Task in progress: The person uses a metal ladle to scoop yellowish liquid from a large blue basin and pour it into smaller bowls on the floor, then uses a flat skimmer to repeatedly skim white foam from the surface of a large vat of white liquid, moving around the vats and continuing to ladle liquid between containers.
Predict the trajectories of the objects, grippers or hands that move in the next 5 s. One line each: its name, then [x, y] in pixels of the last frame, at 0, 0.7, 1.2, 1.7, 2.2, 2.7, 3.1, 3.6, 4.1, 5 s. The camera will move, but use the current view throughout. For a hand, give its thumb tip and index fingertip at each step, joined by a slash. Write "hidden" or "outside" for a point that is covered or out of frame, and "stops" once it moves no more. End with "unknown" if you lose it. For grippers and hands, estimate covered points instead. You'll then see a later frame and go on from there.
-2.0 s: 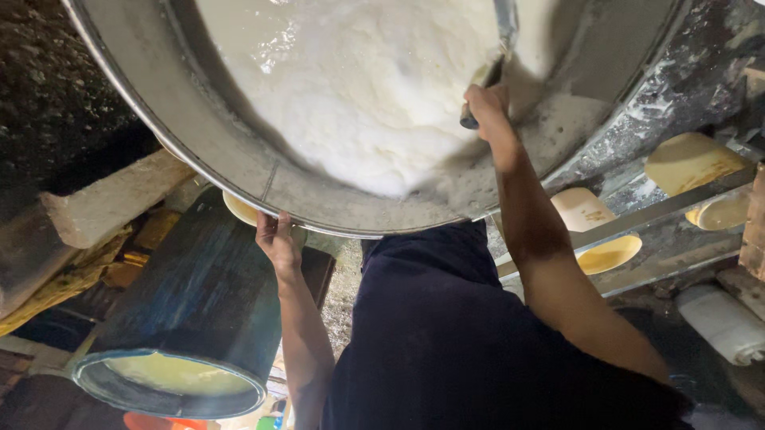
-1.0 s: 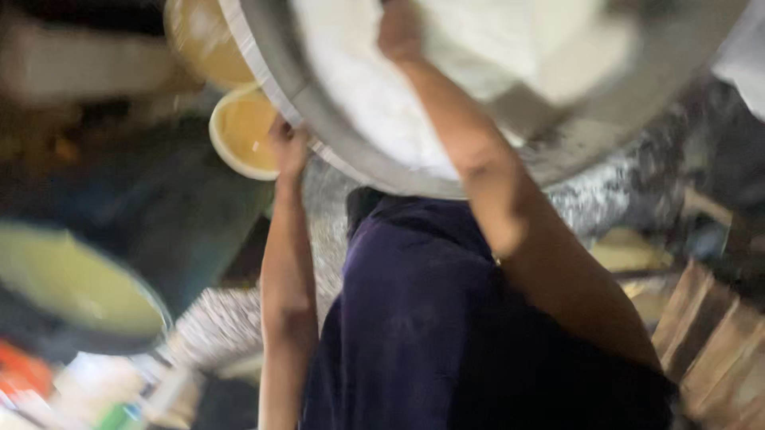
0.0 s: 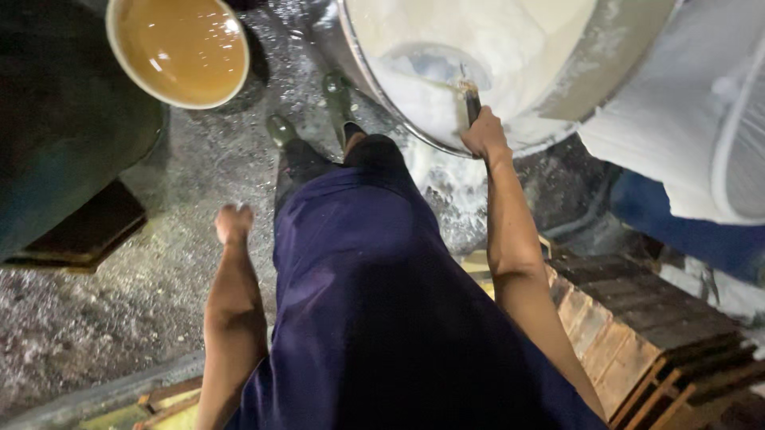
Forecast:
wide shallow metal ladle with short handle: [445, 69] [558, 150] [601, 148] [559, 30] [508, 100] [484, 75] [454, 13] outside outside [486, 125]
left hand: [250, 197]/[233, 200] [270, 82]/[259, 72] [332, 2]/outside [301, 19]/outside [283, 35]/outside [290, 33]/outside [285, 34]/outside [299, 20]/outside [324, 2]/outside [266, 199]/[251, 199]
right hand: [467, 129]/[481, 118] [594, 230]/[613, 210] [655, 227]/[668, 222] [529, 58]/[554, 57] [469, 94]/[467, 107] [444, 86]/[442, 93] [437, 22]/[449, 27] outside [408, 51]/[423, 31] [520, 185]/[522, 173]

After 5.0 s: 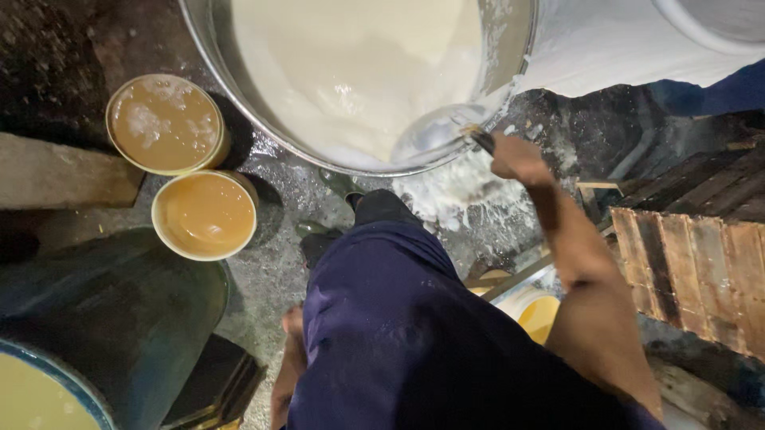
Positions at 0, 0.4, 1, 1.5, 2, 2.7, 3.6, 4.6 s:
wide shallow metal ladle with short handle: [440, 131] [537, 113] [472, 20] [459, 71] [432, 93] [327, 38] [333, 95] [482, 129]
left hand: [310, 292]/[301, 298] [251, 169]/[245, 169] [259, 112]/[221, 81] [244, 133]/[217, 102] [241, 145]/[214, 115] [243, 139]/[217, 112] [275, 196]/[260, 191] [268, 220]/[258, 214]
right hand: [501, 160]/[499, 148] [639, 151]/[635, 135] [545, 71]/[560, 39] [430, 96]/[433, 102] [404, 122]/[407, 124] [338, 81]/[354, 73] [359, 130]/[363, 115] [549, 168]/[550, 152]

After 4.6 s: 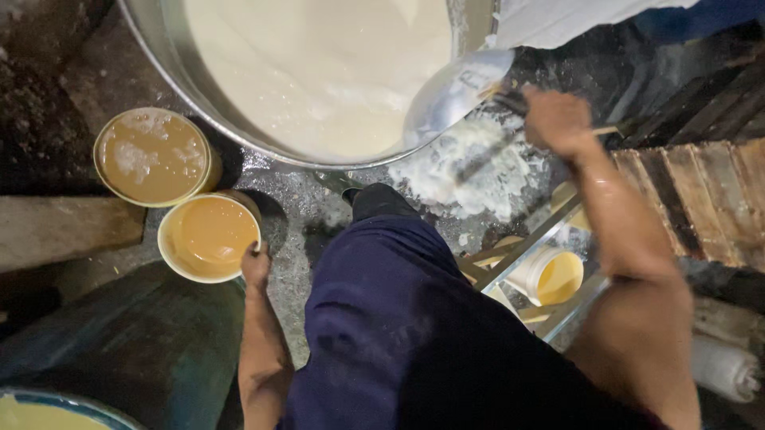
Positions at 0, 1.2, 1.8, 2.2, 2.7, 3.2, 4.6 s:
wide shallow metal ladle with short handle: [460, 96] [444, 54] [403, 69] [350, 49] [270, 51] [288, 83] [552, 62]
left hand: [268, 229]/[257, 226] [244, 150]/[221, 132] [242, 161]/[221, 144] [244, 160]/[222, 140] [240, 153]/[213, 135] [257, 204]/[233, 212] [249, 190]/[239, 184]
right hand: [536, 121]/[534, 105] [417, 72]/[434, 72] [383, 103]/[383, 105] [344, 83]/[357, 80] [296, 77]/[299, 73] [317, 120]/[321, 104] [666, 79]/[658, 70]

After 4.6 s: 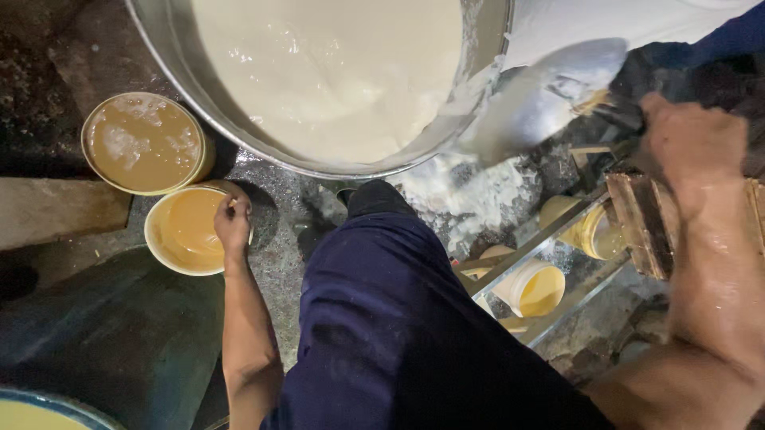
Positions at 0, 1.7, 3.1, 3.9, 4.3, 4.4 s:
wide shallow metal ladle with short handle: [552, 96] hidden [424, 6] outside [302, 52] [288, 65]
left hand: [243, 189]/[233, 182] [231, 165]/[210, 153] [229, 131]/[196, 112] [228, 152]/[201, 132] [229, 143]/[194, 121] [230, 142]/[194, 121]
right hand: [656, 126]/[649, 116] [295, 29]/[299, 18] [468, 49]/[470, 35] [369, 29]/[381, 13] [335, 98]/[344, 84] [325, 113]/[336, 100]

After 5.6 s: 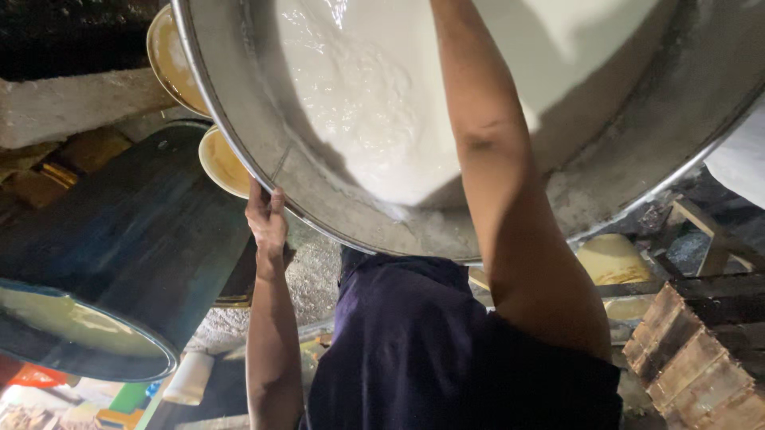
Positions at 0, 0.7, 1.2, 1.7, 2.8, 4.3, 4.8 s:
wide shallow metal ladle with short handle: hidden [388, 22] [488, 77] [565, 112] outside [41, 243] [341, 29]
left hand: [278, 188]/[254, 166] [274, 179]/[253, 154] [276, 161]/[250, 138] [284, 154]/[252, 132] [173, 351]/[182, 353] [189, 345]/[197, 340] [299, 278]/[300, 277]

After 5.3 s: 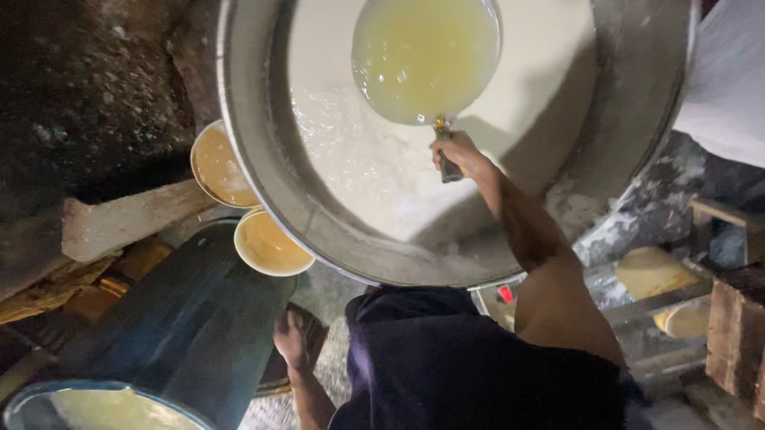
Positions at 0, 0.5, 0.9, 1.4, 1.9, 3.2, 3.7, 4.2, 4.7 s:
wide shallow metal ladle with short handle: [427, 57] [427, 71] [503, 78] outside [261, 16] [173, 383] [132, 355] [287, 158] [426, 56]
left hand: [290, 302]/[293, 303] [304, 253]/[294, 242] [305, 252]/[299, 242] [306, 229]/[294, 216] [249, 365]/[254, 352] [246, 426]/[257, 425] [244, 426]/[252, 427] [253, 378]/[250, 384] [296, 248]/[287, 237]
right hand: [428, 143]/[432, 146] [422, 129]/[426, 132] [476, 145]/[480, 147] [640, 153]/[669, 162] [325, 158]/[333, 150] [216, 382]/[217, 374] [216, 379]/[218, 373] [378, 234]/[388, 238] [425, 149]/[429, 152]

